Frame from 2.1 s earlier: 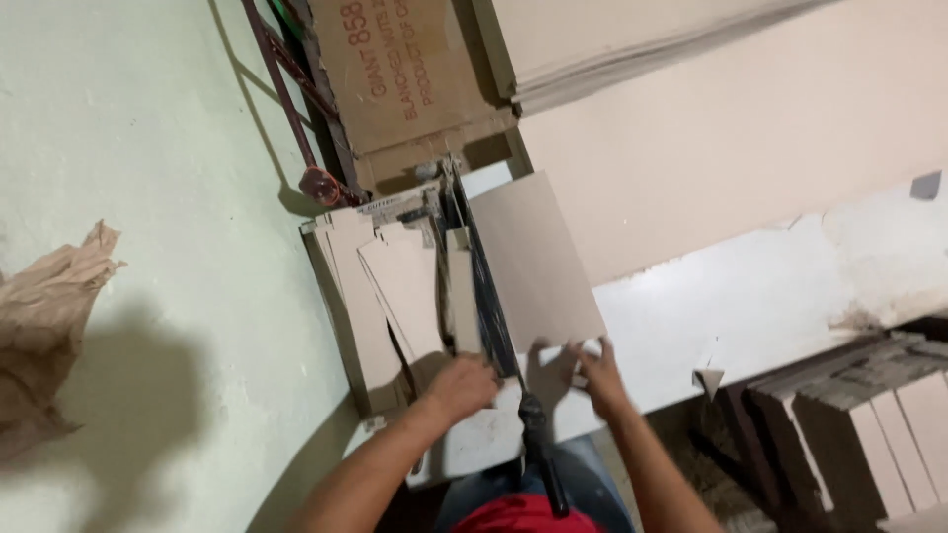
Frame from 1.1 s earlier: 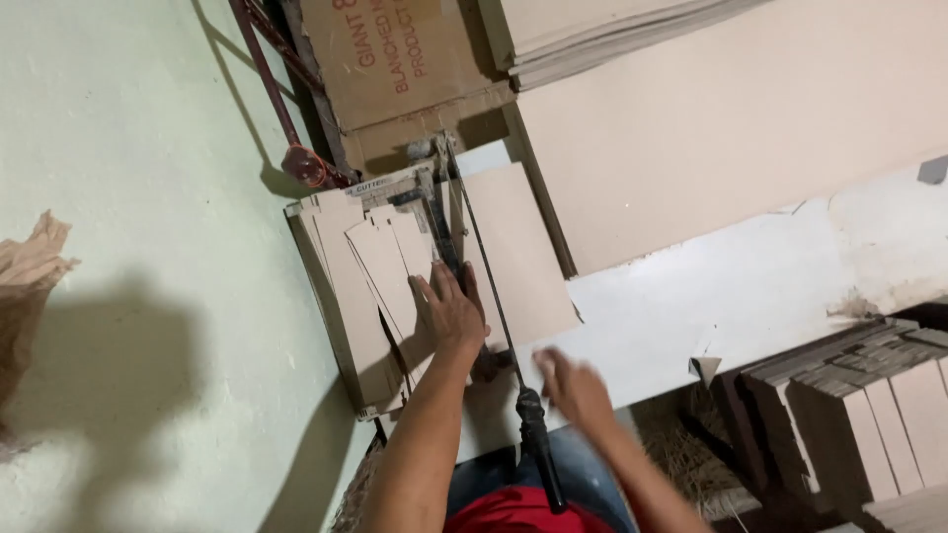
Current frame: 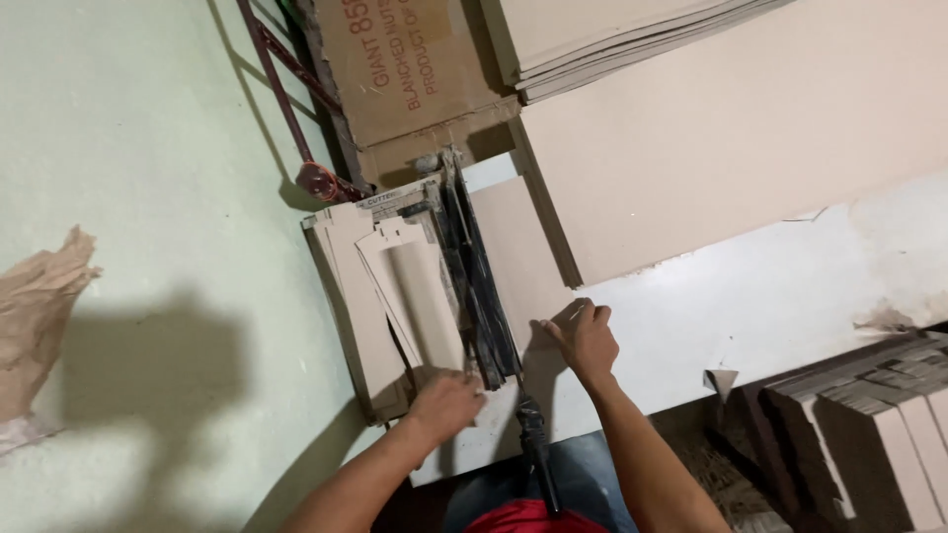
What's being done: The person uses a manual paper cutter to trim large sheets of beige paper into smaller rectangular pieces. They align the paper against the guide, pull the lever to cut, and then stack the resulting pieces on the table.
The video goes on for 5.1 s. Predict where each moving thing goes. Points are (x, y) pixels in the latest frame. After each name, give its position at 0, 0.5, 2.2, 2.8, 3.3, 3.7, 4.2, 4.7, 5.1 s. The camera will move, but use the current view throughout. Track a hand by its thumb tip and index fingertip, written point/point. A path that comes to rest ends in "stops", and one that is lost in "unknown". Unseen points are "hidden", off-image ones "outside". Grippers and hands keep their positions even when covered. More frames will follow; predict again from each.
beige paper sheet: (524, 266) (543, 267) (519, 268) (514, 262) (513, 271) (509, 289) (489, 283) stops
left hand: (475, 407)/(477, 401) (464, 371)/(466, 358) (484, 331)/(489, 331) (458, 388)/(464, 379) (473, 388)/(473, 374) (474, 356)/(474, 333) (493, 341)/(471, 296) (494, 342)/(473, 289) (491, 339)/(473, 288)
right hand: (546, 325)/(587, 305) (578, 321)/(587, 314) (542, 371)/(543, 372) (523, 338)/(559, 299) (534, 330)/(551, 296) (541, 337)/(543, 323) (531, 324)/(530, 318) (530, 327)/(531, 319) (537, 335)/(536, 324)

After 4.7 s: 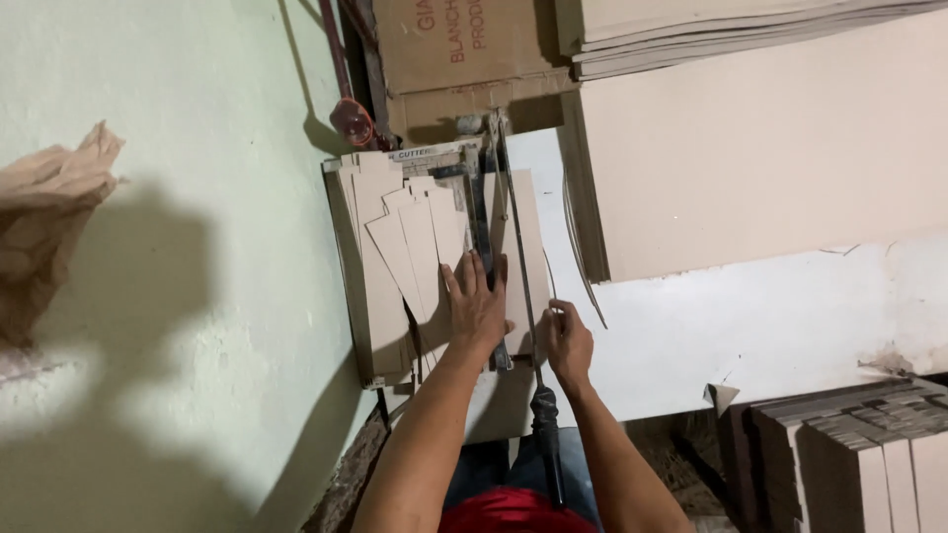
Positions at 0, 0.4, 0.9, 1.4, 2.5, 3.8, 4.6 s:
black paper cutter lever: (532, 333) (532, 333) (525, 306) (532, 341) (532, 341) (533, 328) (530, 339)
beige paper sheet: (518, 262) (521, 260) (524, 265) (543, 264) (510, 267) (508, 263) (450, 341)
left hand: (514, 327)/(499, 269) (508, 323)/(497, 268) (506, 330)/(501, 259) (520, 363)/(523, 360) (488, 325)/(495, 302) (514, 330)/(508, 263) (462, 381)/(466, 368)
right hand: (549, 317)/(550, 309) (558, 327)/(557, 315) (534, 410)/(547, 369) (560, 356)/(558, 356) (531, 310)/(528, 288) (523, 438)/(551, 381) (650, 471)/(660, 440)

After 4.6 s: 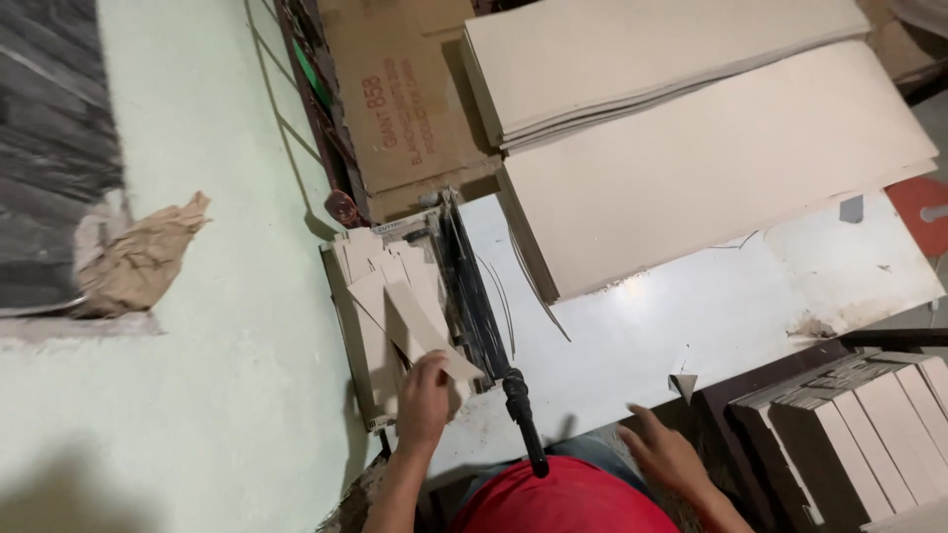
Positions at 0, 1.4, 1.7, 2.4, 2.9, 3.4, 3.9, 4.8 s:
thin paper trimmings: (535, 289) (523, 275) (513, 262) (593, 339) hidden hidden hidden hidden
right hand: (618, 431)/(626, 409) (535, 337)/(538, 311) (513, 312)/(523, 283) (637, 381)/(622, 357) outside outside (587, 305)/(575, 283) (394, 301)/(432, 303)

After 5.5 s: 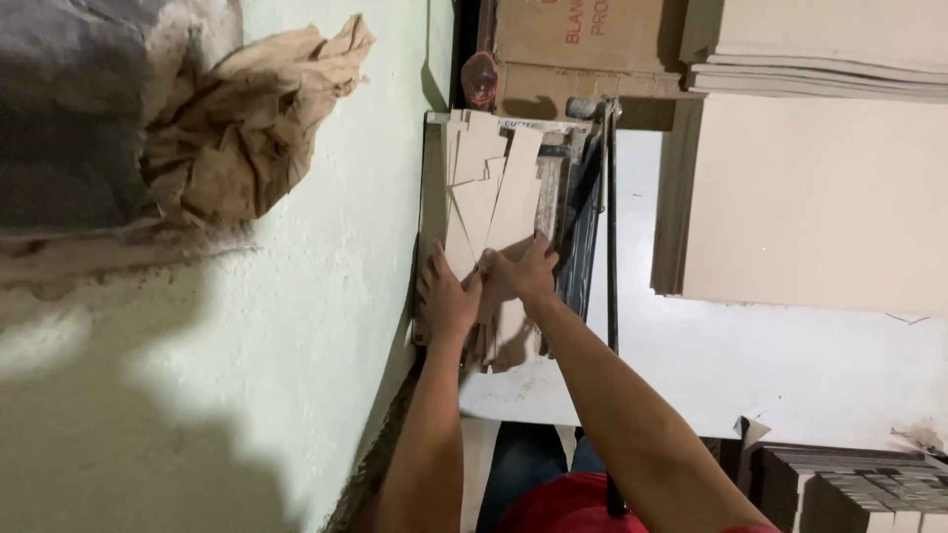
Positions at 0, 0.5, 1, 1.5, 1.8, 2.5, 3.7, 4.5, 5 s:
bundle of beige paper strips: (492, 237) (493, 236) (489, 242) (486, 242) (482, 242) (480, 248) (470, 239) (473, 239) (477, 238)
left hand: (478, 271)/(433, 246) (468, 290)/(429, 272) (462, 272)/(436, 257) (459, 270)/(434, 255) (456, 274)/(432, 260) (450, 271)/(430, 260) (472, 242)/(434, 256) (464, 246)/(434, 256) (483, 242)/(445, 253)
right hand: (492, 254)/(538, 234) (488, 246)/(533, 245) (483, 242)/(506, 262) (488, 248)/(517, 261) (477, 260)/(515, 263) (481, 257)/(506, 252) (502, 216)/(516, 233) (560, 215)/(555, 212) (479, 251)/(498, 253)

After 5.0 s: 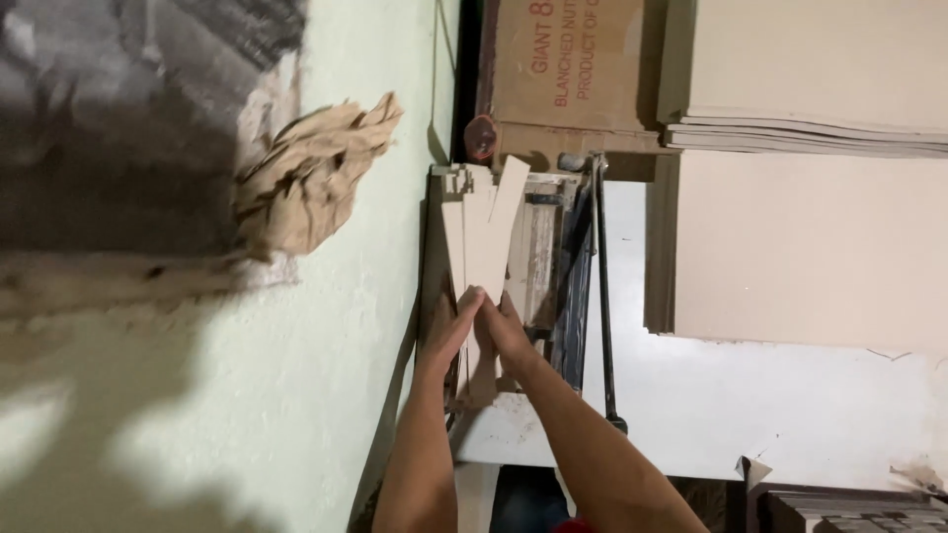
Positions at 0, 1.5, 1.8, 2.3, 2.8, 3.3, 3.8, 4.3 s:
bundle of beige paper strips: (478, 278) (493, 435) (571, 493) outside (749, 437) (742, 416) stops
left hand: (485, 281)/(447, 293) (483, 454)/(491, 431) outside/(568, 499) outside/(833, 485) (721, 458)/(774, 412) (717, 446)/(754, 394) (730, 439)/(753, 385) (723, 440)/(746, 392)
right hand: (481, 290)/(497, 293) (520, 492)/(539, 421) outside outside outside (785, 485)/(816, 454) (738, 441)/(759, 397) (753, 437)/(783, 399)

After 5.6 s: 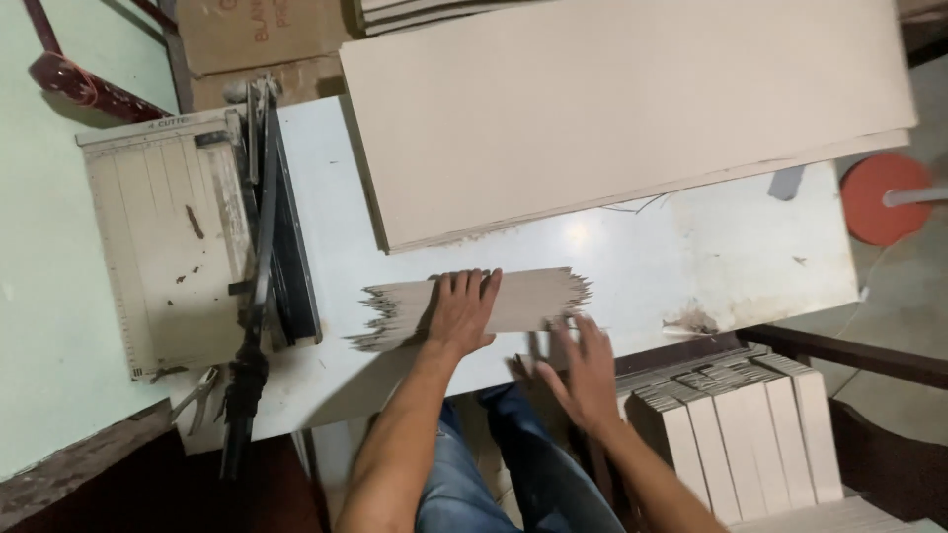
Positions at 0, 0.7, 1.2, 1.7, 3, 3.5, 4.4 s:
bundle of beige paper strips: (474, 308) (527, 369) (493, 354) (512, 343) (494, 298) (485, 296) (486, 297)
left hand: (493, 340)/(498, 273) (511, 422)/(471, 306) (512, 407)/(453, 297) (528, 400)/(476, 295) (462, 331)/(468, 276) (524, 349)/(524, 294) (506, 330)/(501, 270)
right hand: (538, 367)/(555, 324) (492, 426)/(515, 339) outside/(583, 369) (493, 521)/(650, 384) (549, 320)/(534, 259) (543, 333)/(544, 258) (507, 330)/(512, 266)

